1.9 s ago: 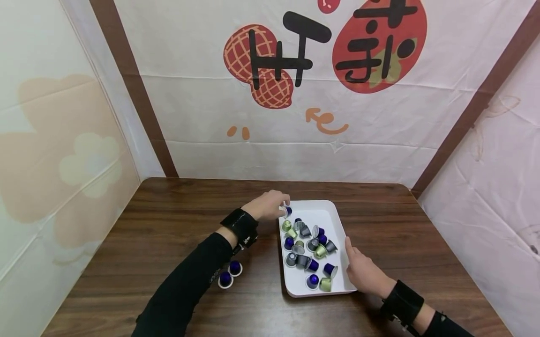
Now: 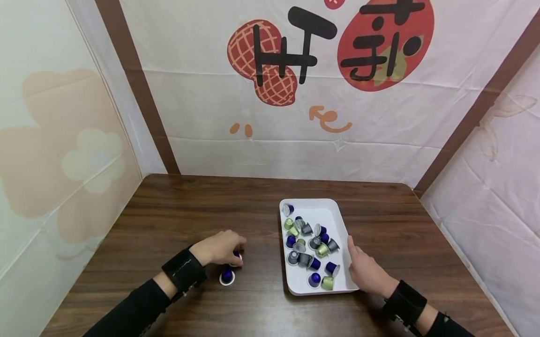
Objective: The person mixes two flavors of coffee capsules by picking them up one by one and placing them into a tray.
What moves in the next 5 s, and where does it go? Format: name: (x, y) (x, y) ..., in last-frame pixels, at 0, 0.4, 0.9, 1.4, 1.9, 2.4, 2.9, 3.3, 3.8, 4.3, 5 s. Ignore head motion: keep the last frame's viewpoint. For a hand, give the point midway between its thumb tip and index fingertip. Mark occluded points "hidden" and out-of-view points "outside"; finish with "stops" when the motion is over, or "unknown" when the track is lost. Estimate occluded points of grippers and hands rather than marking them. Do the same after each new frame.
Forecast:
dark blue coffee capsule: (236, 258) (231, 253) (232, 245) (253, 231) (275, 224) (294, 220) (304, 217) (308, 214) (317, 212) (310, 221) (310, 221)
left hand: (232, 259) (225, 255) (225, 247) (246, 235) (266, 226) (284, 223) (294, 219) (299, 217) (308, 214) (286, 216) (229, 246)

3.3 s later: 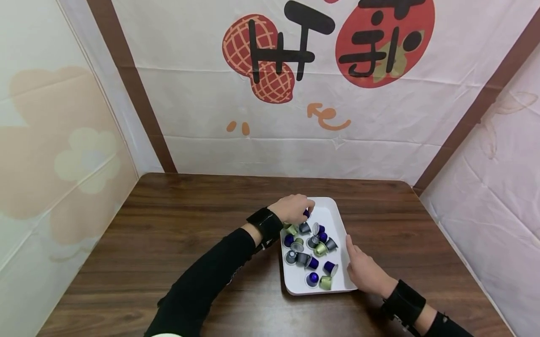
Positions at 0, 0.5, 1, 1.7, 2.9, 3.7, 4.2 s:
dark blue coffee capsule: (224, 278) (224, 278) (224, 278) (224, 278) (223, 270) (247, 247) (276, 226)
left hand: (297, 216) (306, 213) (284, 216) (226, 247) (219, 273) (242, 250) (270, 229)

